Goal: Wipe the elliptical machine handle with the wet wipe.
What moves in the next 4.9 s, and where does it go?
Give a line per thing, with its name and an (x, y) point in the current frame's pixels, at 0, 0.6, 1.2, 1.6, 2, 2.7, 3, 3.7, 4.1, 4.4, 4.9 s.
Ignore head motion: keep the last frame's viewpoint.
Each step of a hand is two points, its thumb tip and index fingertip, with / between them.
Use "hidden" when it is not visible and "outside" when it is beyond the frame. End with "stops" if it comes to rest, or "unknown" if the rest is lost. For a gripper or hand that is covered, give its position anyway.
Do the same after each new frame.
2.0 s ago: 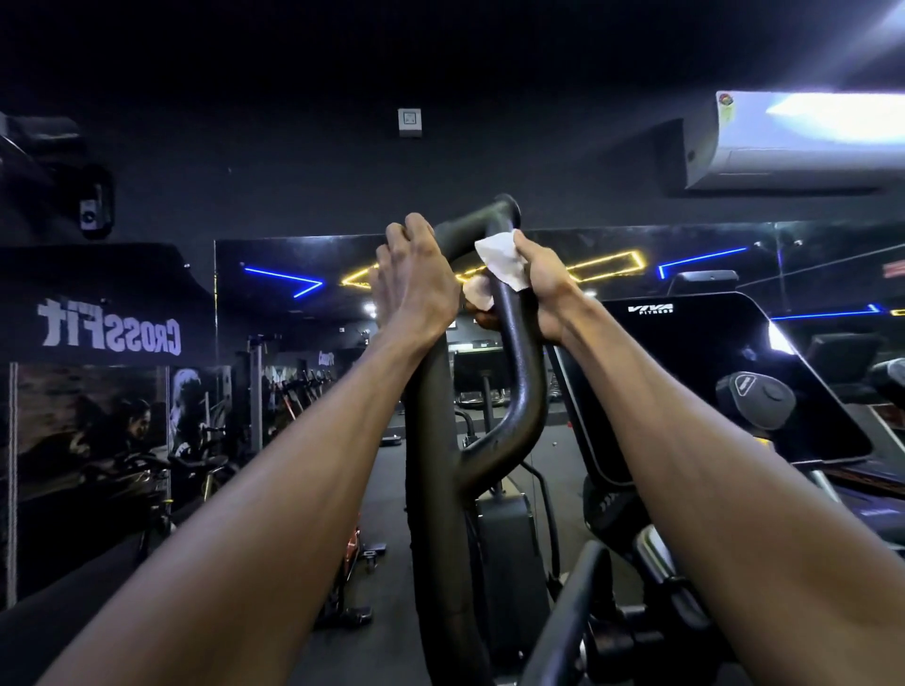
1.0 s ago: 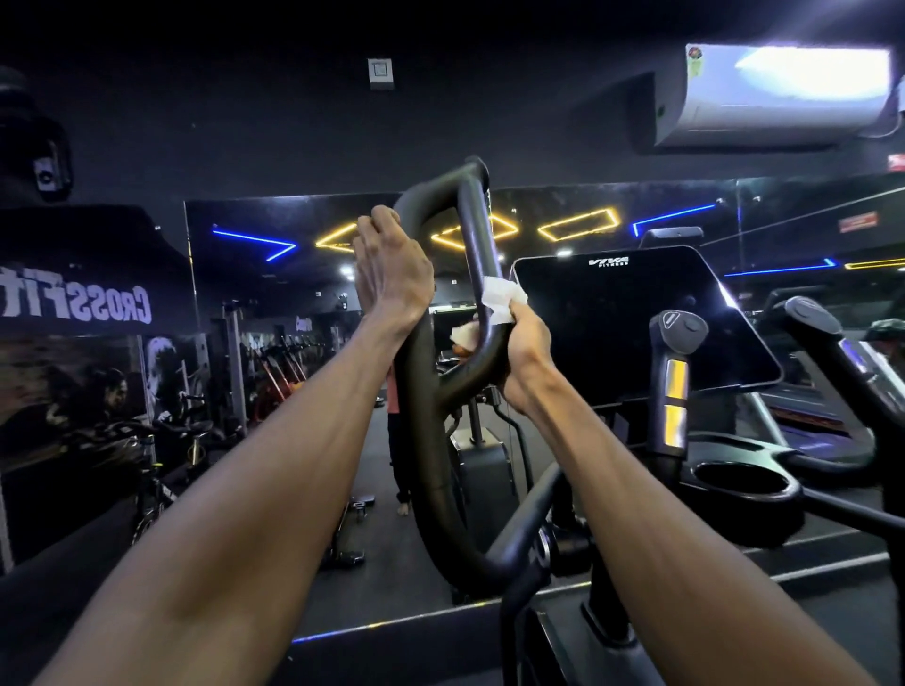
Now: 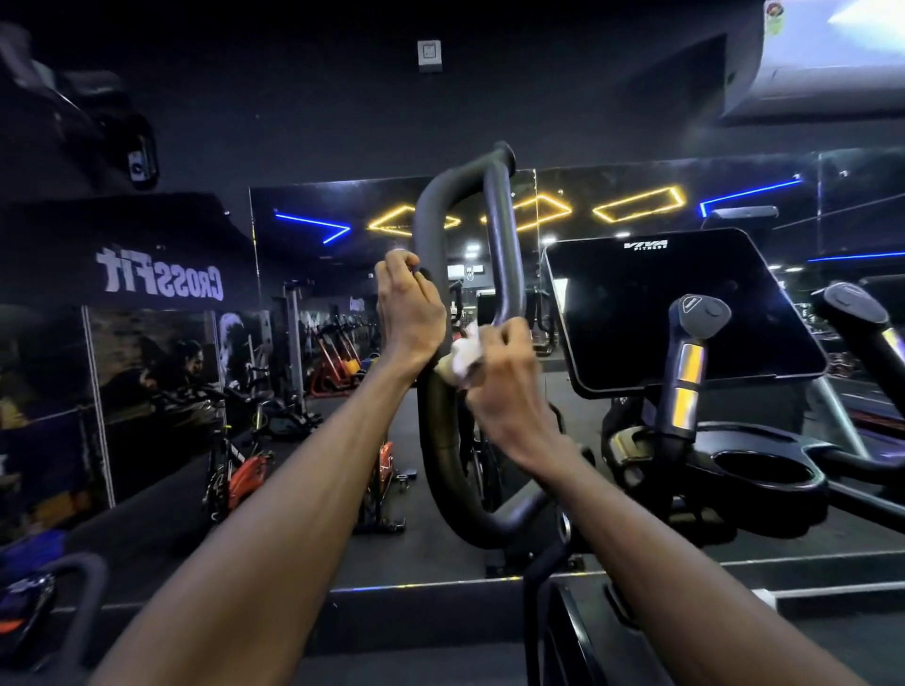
white wet wipe: (464, 355) (418, 269) (445, 298) (426, 347) (443, 285) (411, 229) (401, 230) (402, 234) (398, 269) (416, 220) (430, 219)
left hand: (412, 275)/(413, 265) (406, 274)/(401, 263) (404, 264)/(405, 256) (400, 264)/(405, 254) (410, 267)/(406, 255) (416, 241)/(425, 236) (405, 228)/(424, 241) (380, 266)/(386, 262) (386, 272)/(393, 273) stops
right hand: (487, 358)/(484, 336) (440, 272)/(435, 277) (440, 295)/(433, 280) (441, 331)/(434, 326) (433, 272)/(426, 269) (429, 226)/(423, 225) (417, 206)/(407, 207) (419, 235)/(409, 237) (423, 258)/(405, 250) (433, 215)/(419, 209) (436, 234)/(419, 222)

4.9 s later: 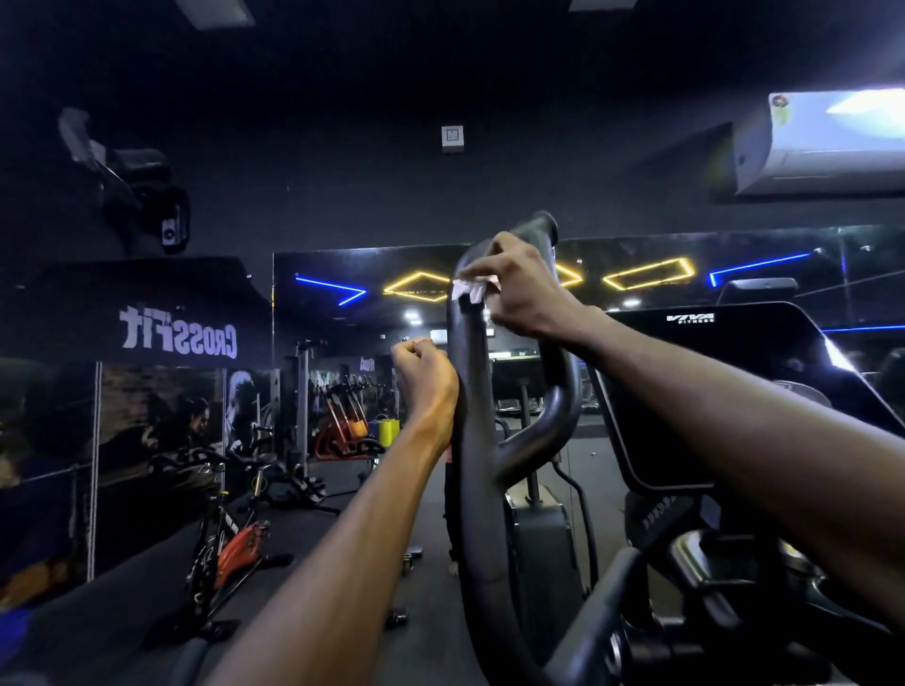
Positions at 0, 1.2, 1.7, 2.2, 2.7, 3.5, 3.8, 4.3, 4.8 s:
white wet wipe: (470, 290) (445, 445) (462, 527) (469, 568) (467, 550) (520, 671) (515, 642) outside (552, 667)
left hand: (420, 348)/(428, 347) (431, 418)/(457, 426) (442, 448)/(466, 458) (454, 487)/(468, 459) (454, 489)/(470, 471) (460, 494)/(491, 532) (460, 500)/(487, 539) (457, 501)/(492, 528) (464, 514)/(513, 550)
right hand: (476, 306)/(457, 293) (470, 461)/(438, 430) (480, 550)/(462, 543) (490, 587)/(457, 574) (500, 562)/(467, 525) outside/(539, 684) (556, 676)/(534, 667) (546, 677)/(527, 628) outside/(557, 637)

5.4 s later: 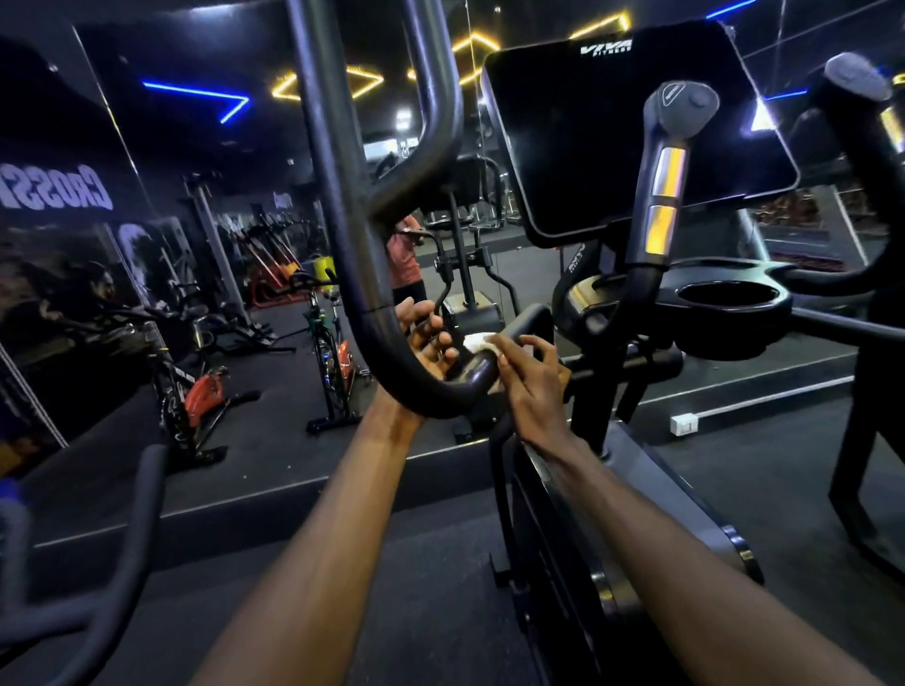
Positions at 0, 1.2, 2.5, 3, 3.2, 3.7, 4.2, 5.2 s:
white wet wipe: (478, 342) (505, 319) (451, 400) (351, 268) (346, 286) (302, 213) (312, 135) (333, 5)
left hand: (422, 303)/(440, 311) (488, 330)/(499, 330) (445, 360)/(450, 366) (379, 359)/(383, 344) (333, 328)/(338, 322) (275, 208)/(248, 220) (275, 103)/(266, 84) (363, 66)/(360, 63)
right hand: (498, 360)/(481, 336) (520, 317)/(504, 314) (454, 380)/(435, 356) (360, 281)/(382, 258) (346, 282)/(365, 255) (322, 236)/(323, 223) (323, 137)/(320, 99) (329, 19)/(333, 29)

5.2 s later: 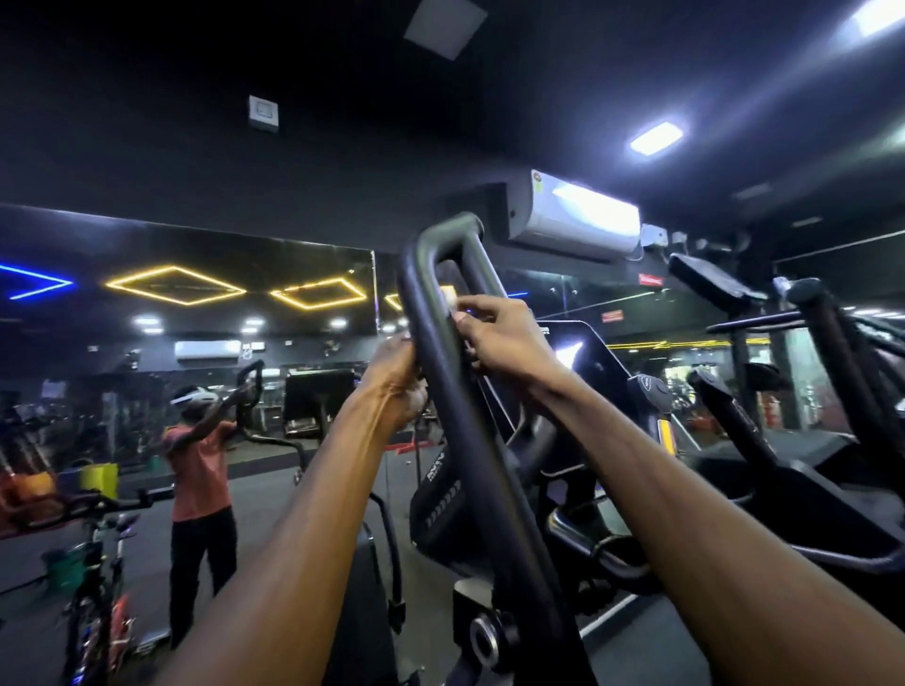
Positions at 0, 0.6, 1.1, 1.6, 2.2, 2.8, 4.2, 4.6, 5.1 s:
white wet wipe: (448, 298) (451, 221) (444, 263) (461, 318) (491, 384) (508, 323) (482, 350) (497, 386) (550, 445)
left hand: (440, 335)/(445, 334) (411, 305)/(421, 290) (406, 306)/(415, 296) (407, 311)/(412, 301) (406, 317)/(416, 307) (397, 285)/(414, 290) (389, 255)/(393, 271) (398, 264)/(396, 269) (414, 274)/(408, 259)
right hand: (443, 306)/(441, 312) (457, 231)/(451, 225) (432, 255)/(436, 260) (460, 322)/(459, 309) (492, 384)/(482, 373) (505, 282)/(514, 281) (480, 334)/(476, 315) (506, 376)/(504, 359) (504, 431)/(512, 433)

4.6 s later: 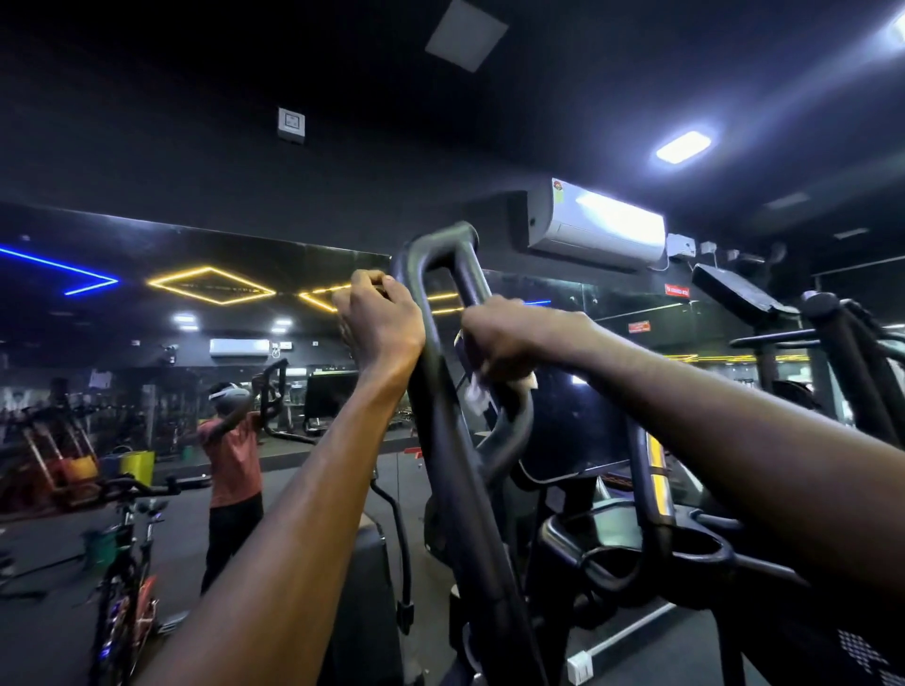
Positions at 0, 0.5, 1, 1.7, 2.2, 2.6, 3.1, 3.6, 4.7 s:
white wet wipe: (478, 392) (520, 450) (493, 275) (479, 244) (492, 292) (500, 315) (475, 370) (508, 438) (421, 349)
left hand: (384, 272)/(384, 276) (398, 282)/(394, 267) (458, 272)/(431, 245) (454, 278)/(429, 253) (448, 277)/(439, 264) (448, 281)/(442, 273) (446, 313)/(447, 307) (439, 323)/(452, 317) (410, 330)/(415, 346)
right hand: (487, 382)/(486, 366) (477, 435)/(484, 438) (506, 269)/(499, 271) (487, 273)/(491, 268) (487, 307)/(470, 309) (498, 338)/(467, 342) (517, 378)/(486, 376) (521, 424)/(498, 417) (434, 355)/(444, 357)

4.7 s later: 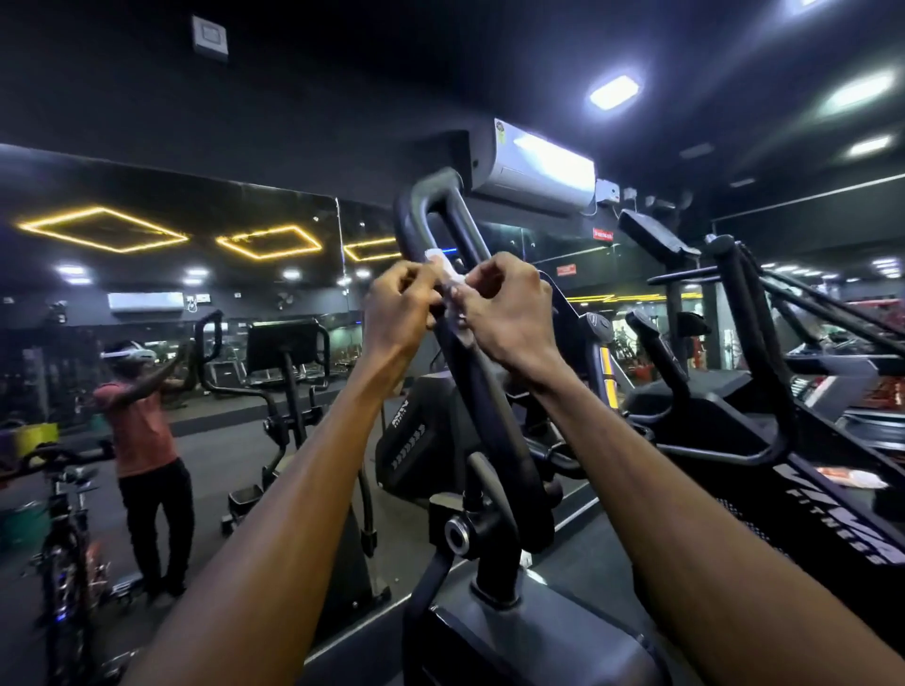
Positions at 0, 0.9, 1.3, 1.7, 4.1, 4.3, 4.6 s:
white wet wipe: (445, 279) (401, 183) (417, 172) hidden hidden hidden hidden
left hand: (435, 263)/(440, 277) (385, 208)/(391, 203) (390, 200)/(394, 194) (398, 205)/(394, 200) (431, 319)/(439, 297) (435, 323)/(444, 303) (444, 334)/(461, 330)
right hand: (457, 283)/(467, 284) (404, 183)/(396, 190) (423, 172)/(421, 180) (398, 183)/(395, 186) unknown

